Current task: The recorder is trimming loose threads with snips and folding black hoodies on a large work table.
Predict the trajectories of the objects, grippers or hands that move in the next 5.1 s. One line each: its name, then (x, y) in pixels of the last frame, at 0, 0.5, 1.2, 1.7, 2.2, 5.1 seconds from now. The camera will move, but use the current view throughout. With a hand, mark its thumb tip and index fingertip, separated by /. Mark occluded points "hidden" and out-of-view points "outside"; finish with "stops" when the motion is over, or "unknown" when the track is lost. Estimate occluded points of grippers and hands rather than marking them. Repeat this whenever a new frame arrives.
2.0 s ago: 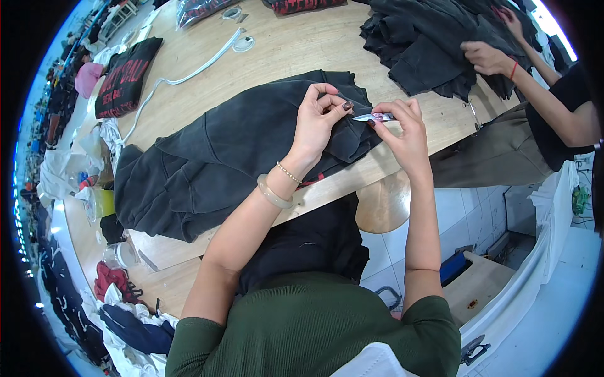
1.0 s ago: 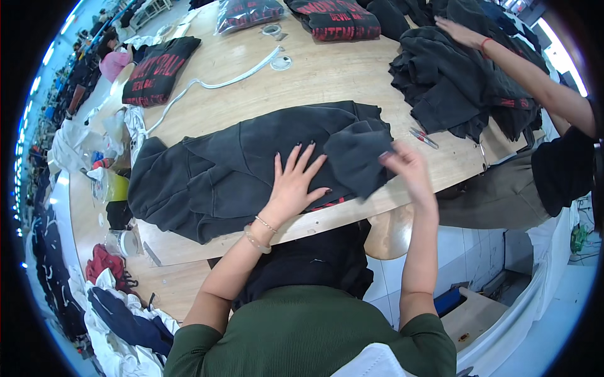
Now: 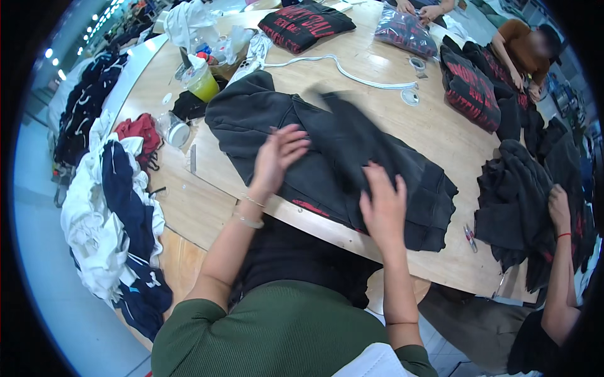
black hoodie with red lettering: (326, 165) (319, 162) (314, 156) (329, 160) (324, 161) (356, 165)
left hand: (281, 132)/(299, 129) (300, 128)/(291, 129) (281, 108)/(278, 109) (407, 152)/(406, 141) (409, 154)/(408, 137) unknown
right hand: (378, 198)/(378, 177) (371, 216)/(374, 194) (368, 220)/(362, 201) (370, 231)/(369, 209) (364, 237)/(370, 224) (296, 193)/(301, 179)

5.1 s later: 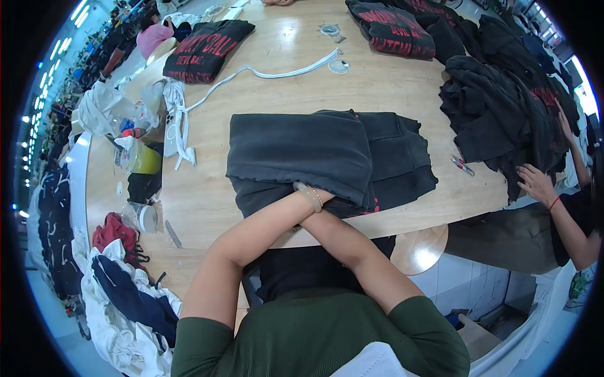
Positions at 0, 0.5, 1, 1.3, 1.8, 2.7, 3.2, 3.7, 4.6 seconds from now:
black hoodie with red lettering: (321, 158) (316, 164) (305, 168) (298, 172) (305, 167) (309, 165) (327, 165) (320, 171) (302, 153)
right hand: (280, 215)/(278, 199) (377, 134)/(376, 142) (362, 131)/(368, 135) (278, 143)/(269, 130) (264, 174)/(255, 157) (357, 115)/(356, 119) (358, 113)/(361, 121) (425, 138)/(432, 148) (292, 152)/(297, 134)

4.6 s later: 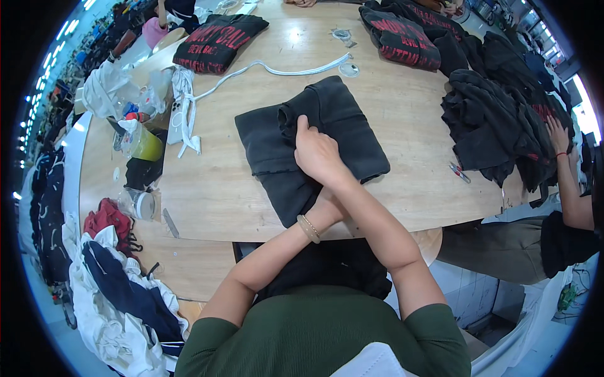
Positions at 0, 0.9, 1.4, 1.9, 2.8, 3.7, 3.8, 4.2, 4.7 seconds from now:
black hoodie with red lettering: (310, 149) (283, 126) (295, 121) (288, 134) (336, 136) (310, 122) (312, 122) (311, 123) (303, 116)
left hand: (363, 208)/(359, 176) (340, 167)/(312, 109) (338, 170)/(310, 116) (336, 168)/(309, 117) (289, 113)/(288, 114) (280, 156)/(279, 160) (278, 154)/(279, 157) (283, 97)/(269, 106) (252, 122)/(251, 120)
right hand: (300, 148)/(307, 130) (321, 102)/(322, 85) (363, 115)/(366, 93) (361, 148)/(367, 125) (386, 115)/(383, 114) (365, 133)/(364, 138) (368, 129)/(365, 132) (331, 138)/(336, 114) (351, 154)/(357, 133)

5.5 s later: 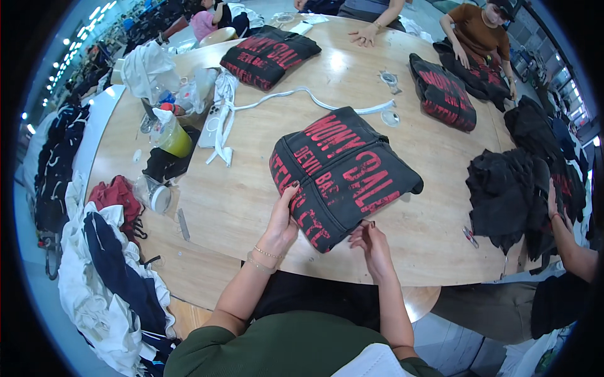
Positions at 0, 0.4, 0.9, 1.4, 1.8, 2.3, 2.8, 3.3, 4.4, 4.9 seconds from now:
black hoodie with red lettering: (342, 177) (313, 80) (279, 46) (265, 44) stops
black hoodie with red lettering: hidden hidden hidden (527, 202) (527, 202) (527, 202) (532, 218) (386, 144) (349, 119) (358, 127)
left hand: (296, 186)/(301, 183) (263, 95)/(273, 91) (250, 55)/(251, 58) (293, 108)/(294, 105) (372, 185)/(375, 162) (370, 183)/(373, 162) (374, 183)/(376, 162) (360, 135)/(357, 153) (198, 70)/(212, 65) unknown
right hand: (370, 225)/(358, 224) (380, 222)/(378, 221) (379, 228)/(379, 228) (373, 225)/(374, 227) (366, 218)/(369, 220) (414, 209)/(414, 205) (522, 174)/(513, 178) (266, 304)/(266, 263) (551, 139)/(540, 140) unknown

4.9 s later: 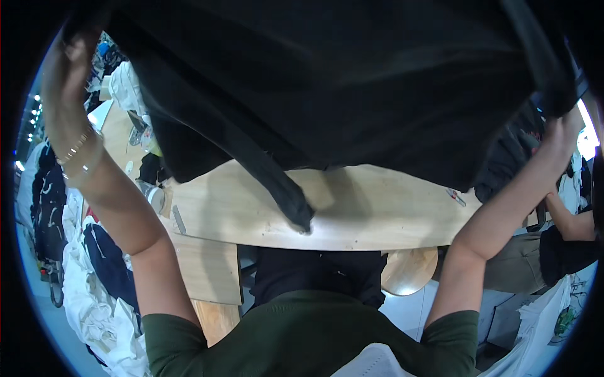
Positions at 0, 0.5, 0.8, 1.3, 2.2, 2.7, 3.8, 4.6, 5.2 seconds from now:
small thread snips: (456, 197) (456, 197) (456, 197) (456, 197) (456, 197) (461, 202) (365, 221) (345, 231) (336, 229)
black hoodie with red lettering: (321, 85) (363, 83) (334, 160) (331, 174) stops
left hand: (79, 34)/(98, 12) (182, 9)/(195, 0) (222, 196)/(227, 185) (234, 211)/(238, 201) (309, 240)/(315, 232) (322, 229)/(326, 227) (325, 228)/(332, 229) stops
right hand: (569, 83)/(562, 71) (559, 76)/(554, 62) (431, 212)/(431, 203) (419, 220)/(420, 213) (434, 204)/(433, 194) (463, 208)/(466, 206) (368, 225)/(368, 223) (351, 232)/(351, 234) (341, 229)/(343, 231)

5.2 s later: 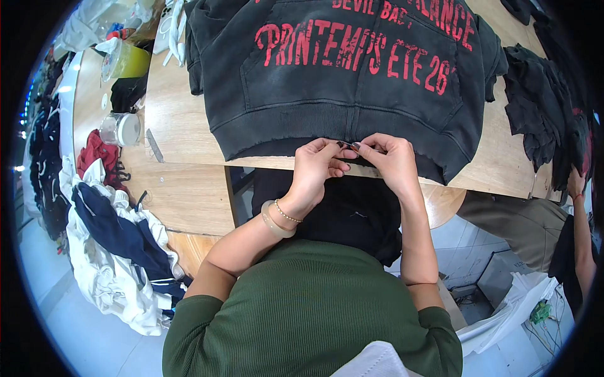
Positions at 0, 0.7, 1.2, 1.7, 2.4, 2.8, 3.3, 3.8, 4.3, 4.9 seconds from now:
small thread snips: (353, 145) (354, 153) (465, 95) (480, 111) (477, 110) (478, 110) (379, 8) outside outside outside
black hoodie with red lettering: (349, 69) (348, 69) (351, 64) (355, 63) (350, 62) (351, 59) (350, 55) (342, 51) stops
left hand: (337, 142)/(345, 145) (345, 164)/(350, 166) (370, 139)/(384, 115) (347, 118)/(353, 85) (354, 118)/(355, 86) (269, 12)/(263, 12) (262, 4)/(265, 4) (262, 6)/(266, 5) (273, 13)/(273, 6) (274, 9)/(273, 3)
right hand: (360, 146)/(363, 147) (365, 151)/(368, 154) (477, 99)/(455, 90) (478, 118)/(469, 112) (478, 116)/(469, 111) (478, 114)/(468, 110) (399, 29)/(403, 18) outside outside outside

